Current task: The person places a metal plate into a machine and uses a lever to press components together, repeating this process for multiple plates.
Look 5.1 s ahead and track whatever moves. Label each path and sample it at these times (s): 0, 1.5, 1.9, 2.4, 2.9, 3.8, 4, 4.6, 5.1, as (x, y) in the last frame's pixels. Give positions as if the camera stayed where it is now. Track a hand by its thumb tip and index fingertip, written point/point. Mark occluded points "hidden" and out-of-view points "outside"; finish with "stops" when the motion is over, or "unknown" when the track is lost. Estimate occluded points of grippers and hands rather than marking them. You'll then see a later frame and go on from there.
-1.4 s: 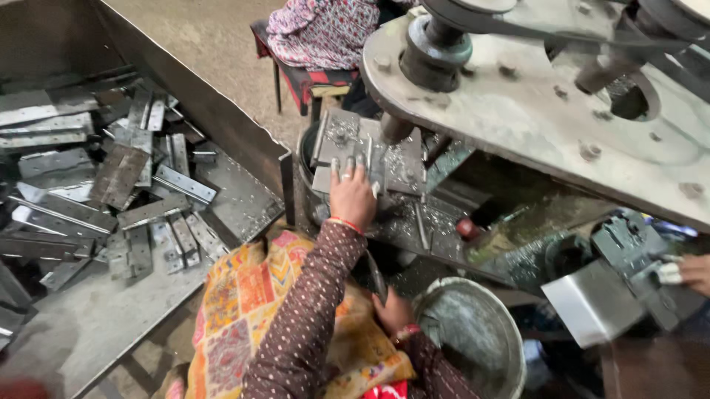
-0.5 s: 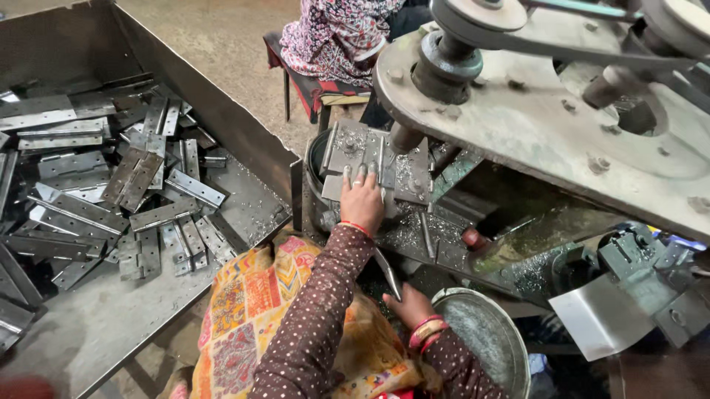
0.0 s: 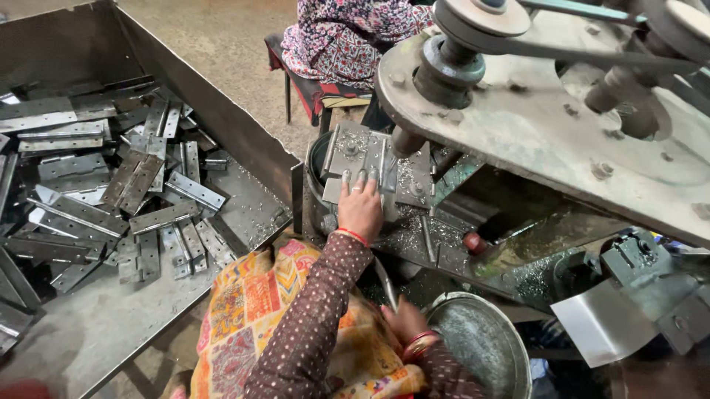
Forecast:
bent metal lever handle: (384, 279) (391, 261) (392, 269) (391, 265) (391, 265) (393, 269) (394, 273) (394, 274) (389, 284)
steel hinge plate: (184, 248) (169, 237) (151, 203) (311, 181) (302, 176) (379, 197) (384, 205) (389, 191) (387, 191)
left hand: (377, 199)/(376, 190) (185, 244)/(166, 246) (153, 234)/(135, 218) (290, 195)/(283, 180) (279, 194)/(271, 181) (370, 207)/(344, 184) (392, 234)/(373, 209) (387, 213)/(379, 196) (387, 213)/(381, 200)
right hand: (382, 306)/(397, 302) (397, 297)/(409, 303) (393, 298)/(407, 297) (395, 301)/(408, 299) (395, 301)/(408, 303) (394, 302)/(412, 297) (392, 301)/(411, 299) (391, 302)/(411, 301) (388, 309)/(402, 307)

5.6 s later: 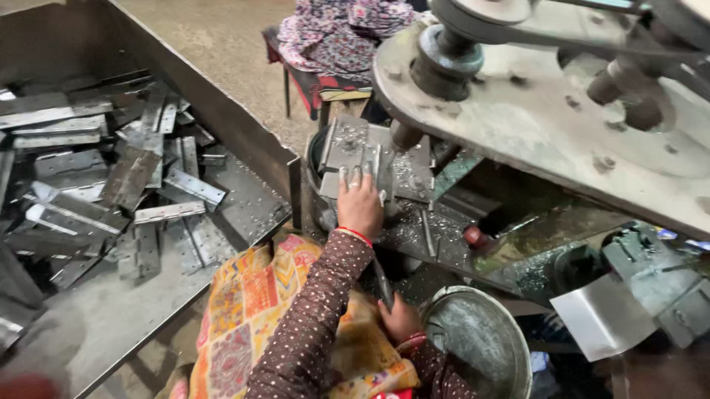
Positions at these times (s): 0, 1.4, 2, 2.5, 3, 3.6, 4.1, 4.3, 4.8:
bent metal lever handle: (382, 279) (384, 264) (384, 264) (381, 274) (386, 262) (387, 261) (390, 263) (388, 268) (385, 267)
steel hinge plate: (375, 172) (374, 160) (374, 155) (373, 152) (384, 214) (363, 188) (376, 177) stops
left hand: (378, 191)/(366, 183) (372, 189)/(369, 182) (370, 183)/(368, 179) (371, 172)/(369, 167) (379, 229)/(381, 218) (378, 202)/(355, 179) (392, 187)/(371, 173) (386, 188)/(373, 174) (381, 196)/(370, 187)
right hand: (377, 300)/(389, 299) (383, 291)/(398, 289) (383, 298)/(399, 297) (379, 299)/(391, 299) (385, 289)/(401, 287) (383, 291)/(402, 290) (385, 287)/(405, 286) (385, 293)/(402, 293) (383, 293)/(398, 291)

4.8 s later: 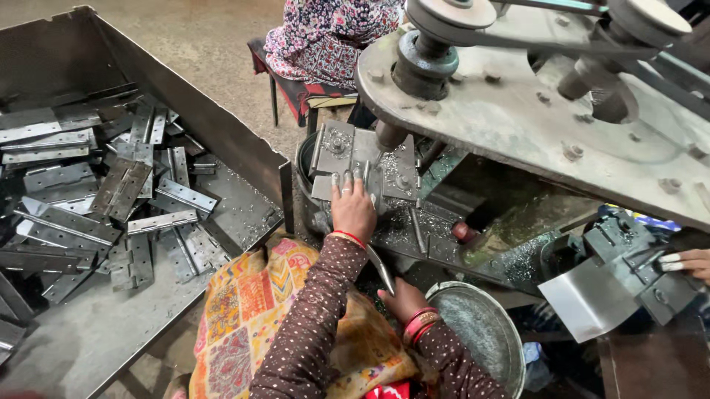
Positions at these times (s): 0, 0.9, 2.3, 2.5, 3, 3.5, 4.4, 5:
bent metal lever handle: (380, 268) (374, 279) (377, 270) (380, 271) (387, 268) (385, 254) (389, 267) (387, 266)
steel hinge plate: (365, 184) (362, 173) (363, 161) (365, 155) hidden hidden hidden hidden
steel hinge plate: (131, 263) (131, 263) (131, 263) (131, 263) (131, 263) (120, 267) (369, 194) (373, 182)
left hand: (372, 197)/(361, 190) (369, 190)/(358, 183) (362, 191)/(360, 187) (364, 180)/(361, 179) (328, 201)/(327, 191) (134, 280)/(109, 283) (379, 230)/(379, 222) (369, 210)/(365, 198)
right hand: (380, 294)/(394, 292) (371, 302)/(383, 301) (376, 298)/(392, 297) (379, 295)/(394, 294) (382, 294)/(396, 294) (391, 287)/(407, 289) stops

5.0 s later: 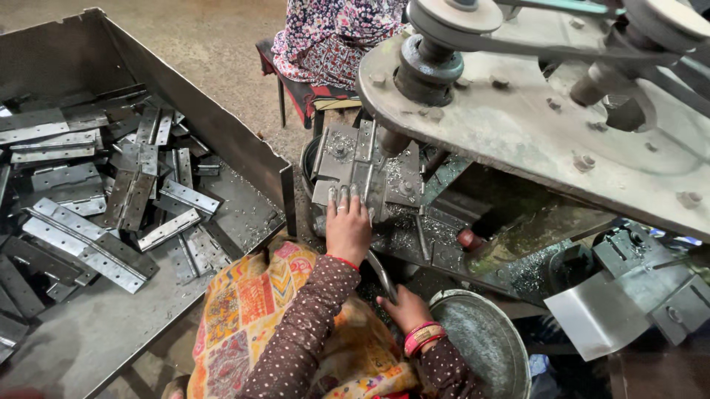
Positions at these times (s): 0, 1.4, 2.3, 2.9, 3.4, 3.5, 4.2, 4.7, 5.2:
bent metal lever handle: (382, 273) (382, 273) (372, 291) (386, 271) (382, 271) (380, 269) (379, 275) stops
steel hinge plate: (367, 188) (363, 175) (362, 163) (370, 206) (342, 195) (345, 187) (364, 187) (364, 183) (360, 178)
left hand: (363, 216)/(360, 205) (362, 203)/(360, 191) (362, 181)/(360, 179) (366, 238)/(366, 215) (384, 194)/(382, 190) (376, 201)/(375, 193) (365, 211)/(359, 195) (373, 205)/(361, 197) (363, 199)/(354, 184)
right hand: (378, 299)/(397, 297) (381, 304)/(398, 301) (370, 312)/(382, 308) (381, 294)/(399, 294) (379, 296)/(395, 296) (378, 296)/(395, 294) (378, 303)/(394, 299) (378, 304)/(393, 304) (375, 299)/(390, 298)

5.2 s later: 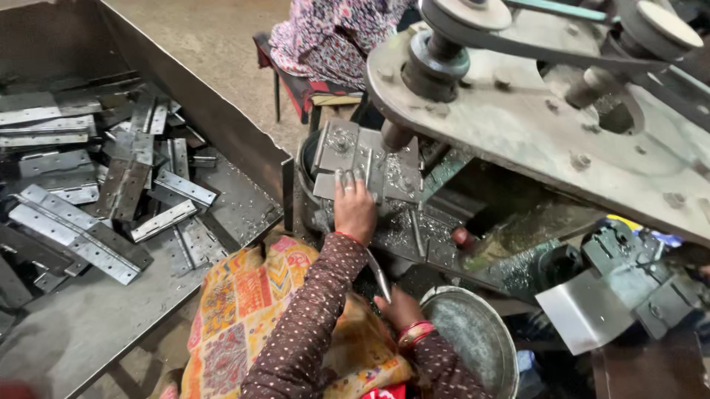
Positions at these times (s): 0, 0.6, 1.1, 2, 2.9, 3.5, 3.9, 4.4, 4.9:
bent metal lever handle: (378, 274) (376, 283) (375, 285) (380, 275) (383, 260) (387, 271) (387, 273) (388, 270) (381, 285)
steel hinge plate: (367, 174) (367, 177) (371, 168) (371, 155) hidden hidden hidden hidden hidden
steel hinge plate: (114, 253) (114, 253) (114, 253) (114, 253) (82, 244) (169, 216) (380, 192) (384, 182) (383, 185)
left hand: (369, 194)/(360, 180) (369, 204)/(365, 197) (371, 197)/(366, 190) (370, 187)/(369, 176) (136, 255)/(77, 261) (199, 219)/(186, 205) (376, 212)/(356, 189) (382, 198)/(372, 188) (379, 212)/(374, 201)
right hand: (375, 295)/(390, 294) (372, 307)/(383, 309) (372, 307)/(385, 305) (378, 298)/(391, 297) (388, 299)/(398, 301) (388, 301)/(399, 300) (385, 301)/(400, 300) (384, 294)/(403, 293) (378, 306)/(390, 304)

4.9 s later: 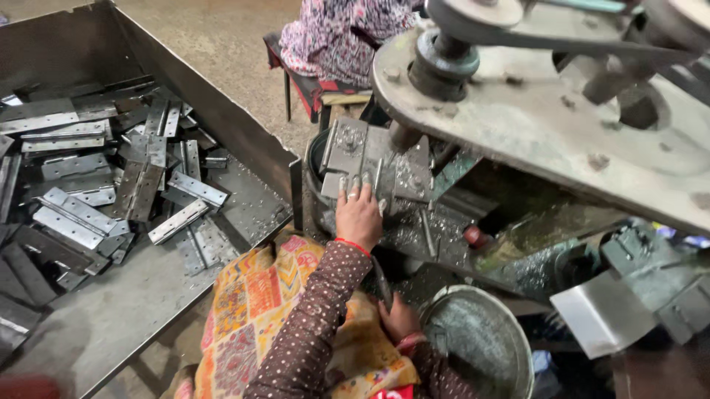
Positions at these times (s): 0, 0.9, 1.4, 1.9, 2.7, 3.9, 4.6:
steel hinge plate: (375, 182) (368, 176) (372, 171) (374, 163) (370, 159) (348, 192) (372, 181)
left hand: (375, 209)/(370, 198) (372, 201)/(367, 194) (375, 200)/(369, 191) (375, 192)/(371, 190) (370, 185)/(366, 182) (392, 186)/(393, 178) (373, 213)/(368, 201)

